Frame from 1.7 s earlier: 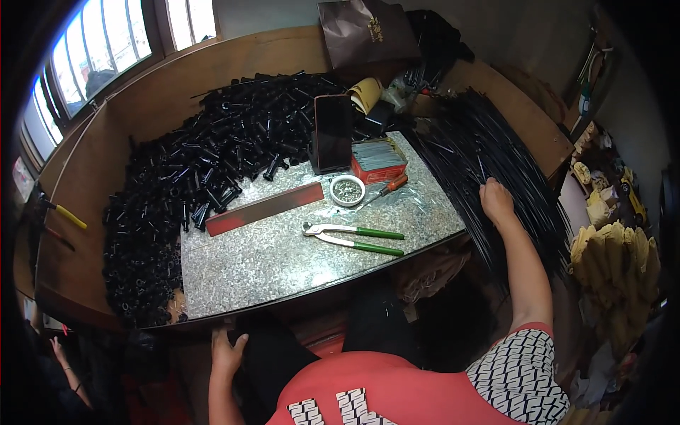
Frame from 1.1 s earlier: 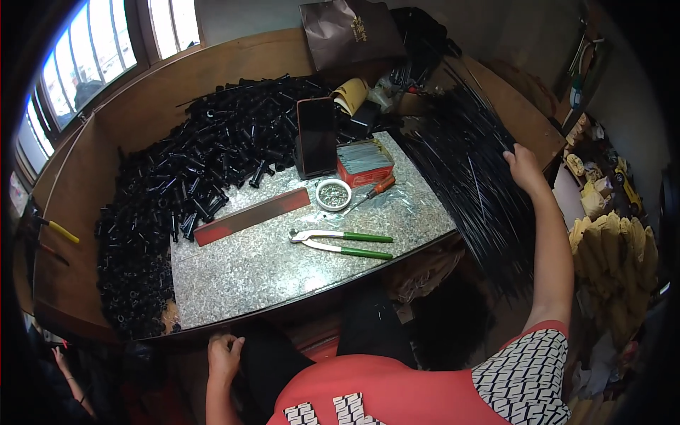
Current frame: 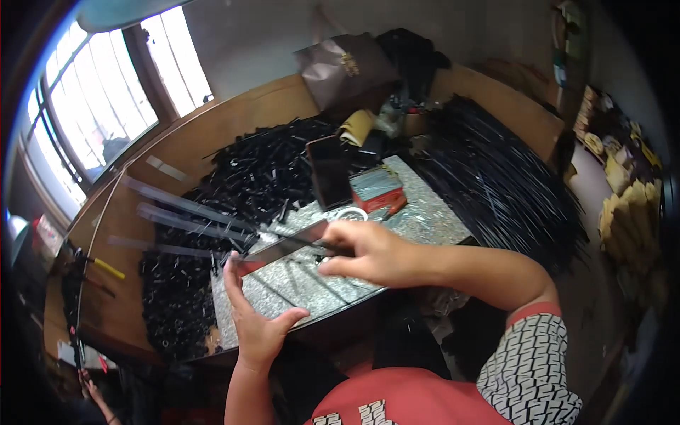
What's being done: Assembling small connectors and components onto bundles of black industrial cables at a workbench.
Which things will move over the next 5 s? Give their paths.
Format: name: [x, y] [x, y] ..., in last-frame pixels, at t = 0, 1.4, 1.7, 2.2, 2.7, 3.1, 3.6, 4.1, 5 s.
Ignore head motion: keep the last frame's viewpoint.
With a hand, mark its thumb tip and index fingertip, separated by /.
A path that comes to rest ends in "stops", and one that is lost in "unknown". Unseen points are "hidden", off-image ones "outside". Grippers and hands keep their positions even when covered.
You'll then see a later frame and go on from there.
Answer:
bundle of thin black rods: [278, 240] [254, 295] [275, 276] [252, 271] [290, 287] [304, 285] [302, 284] stops
left hand: [312, 312]/[235, 260] [289, 281]/[283, 274] [323, 278]/[301, 241] [272, 263]/[270, 251] [293, 280]/[303, 265] [328, 341]/[322, 296] [327, 333]/[323, 295] [323, 325]/[321, 291] [323, 322]/[313, 287]
right hand: [326, 270]/[332, 252] [457, 197]/[463, 199] [358, 251]/[365, 249] [337, 333]/[332, 327] [344, 340]/[350, 339] [343, 337]/[349, 331] [358, 344]/[361, 338] [318, 332]/[309, 322] [321, 332]/[312, 323]

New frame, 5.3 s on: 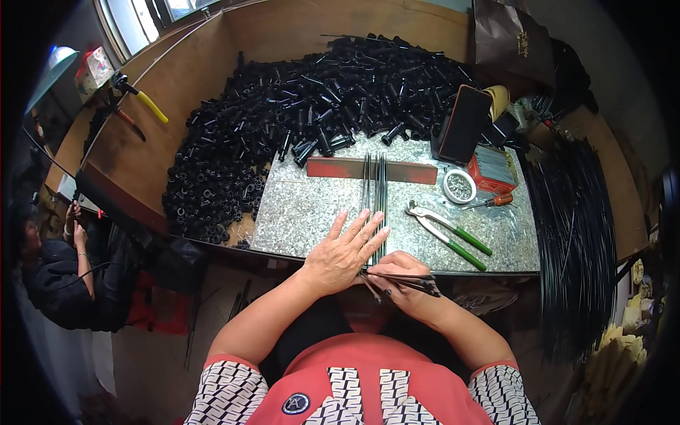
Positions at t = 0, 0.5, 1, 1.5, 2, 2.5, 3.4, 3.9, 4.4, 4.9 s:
right hand: [378, 281]/[374, 270] [376, 284]/[367, 267] [396, 165]/[376, 145] [397, 155]/[380, 145] [434, 148]/[419, 130] [411, 174]/[389, 154] [393, 184]/[374, 166] [426, 161]/[406, 142] [500, 169]/[499, 164] [503, 160]/[502, 157]

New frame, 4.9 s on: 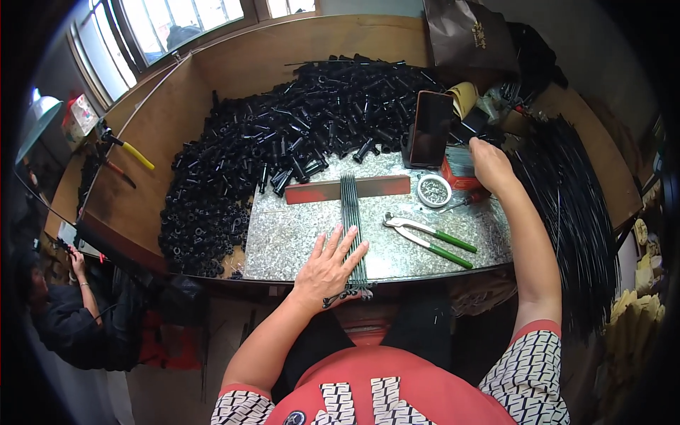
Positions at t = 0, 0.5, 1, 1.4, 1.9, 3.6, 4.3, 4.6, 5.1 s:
right hand: [476, 156]/[474, 153] [380, 180]/[375, 177] [378, 181]/[372, 178] [377, 180]/[370, 178] [373, 180]/[368, 178] [437, 155]/[436, 154] [455, 157]/[456, 154] [390, 175]/[382, 169] [378, 178]/[366, 169]

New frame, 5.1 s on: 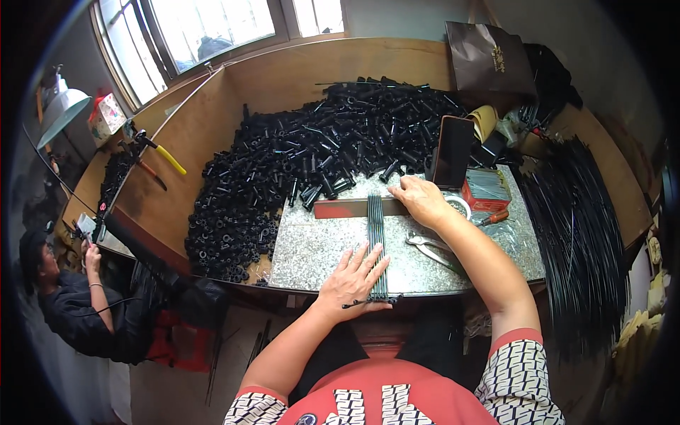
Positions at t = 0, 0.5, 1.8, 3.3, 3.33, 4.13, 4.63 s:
bundle of thin black rods: hidden hidden [376, 245] [378, 273] stops
right hand: [403, 197]/[391, 188] [403, 197]/[393, 189] [393, 197]/[381, 189] [466, 264]/[457, 252] [464, 269]/[454, 256] [458, 287]/[435, 275] [461, 281]/[452, 271]

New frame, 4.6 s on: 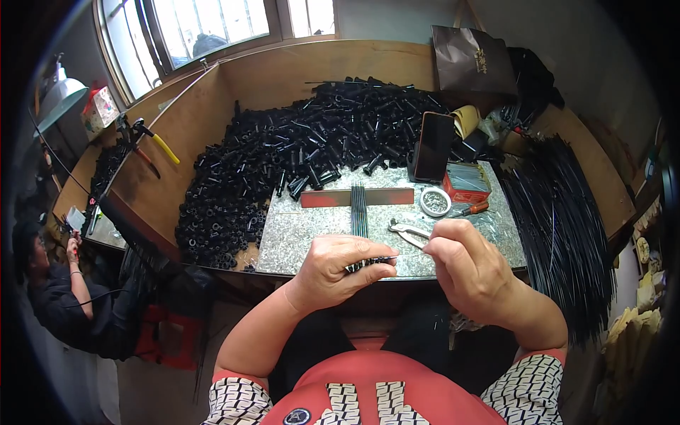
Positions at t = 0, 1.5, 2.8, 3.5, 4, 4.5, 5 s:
bundle of thin black rods: [361, 250] [396, 233] [356, 258] [382, 260] [407, 254] [372, 271] [379, 286]
left hand: [390, 270]/[394, 253] [387, 279]/[385, 238] [340, 256]/[361, 260] [357, 287]/[365, 280] [389, 260]/[380, 208] [398, 310]/[369, 226] [346, 252]/[343, 238]
right hand: [440, 254]/[429, 240] [426, 142]/[425, 126] [407, 237]/[386, 242] [367, 294]/[373, 295] [367, 316]/[352, 299] [361, 277]/[358, 273] [369, 269]/[368, 277]

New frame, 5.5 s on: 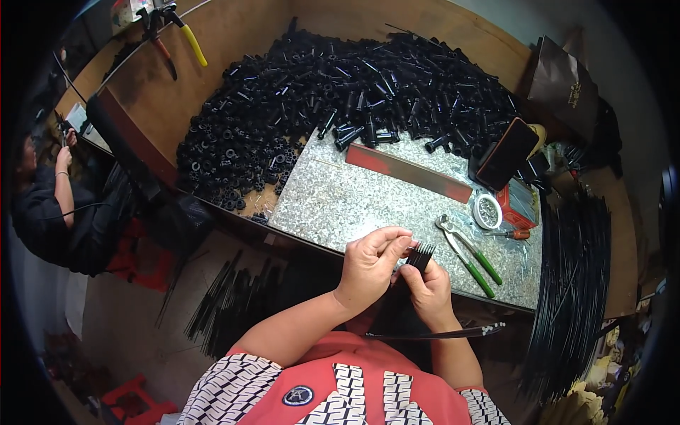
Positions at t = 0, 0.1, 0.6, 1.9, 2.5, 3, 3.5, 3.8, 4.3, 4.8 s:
black plastic tube connector: hidden hidden hidden [309, 138] hidden hidden [324, 134] [315, 153] [343, 204] [339, 210]
left hand: [404, 241]/[407, 236] [402, 240]/[403, 230] [277, 162]/[273, 162] [317, 140]/[311, 132] [316, 135]/[331, 126] [323, 133]/[333, 126] [320, 143]/[315, 143] [318, 159]/[305, 165] [338, 209]/[329, 204] [344, 227]/[316, 180]
right hand: [403, 266]/[397, 256] [404, 265]/[397, 261] [405, 265]/[397, 272] stops

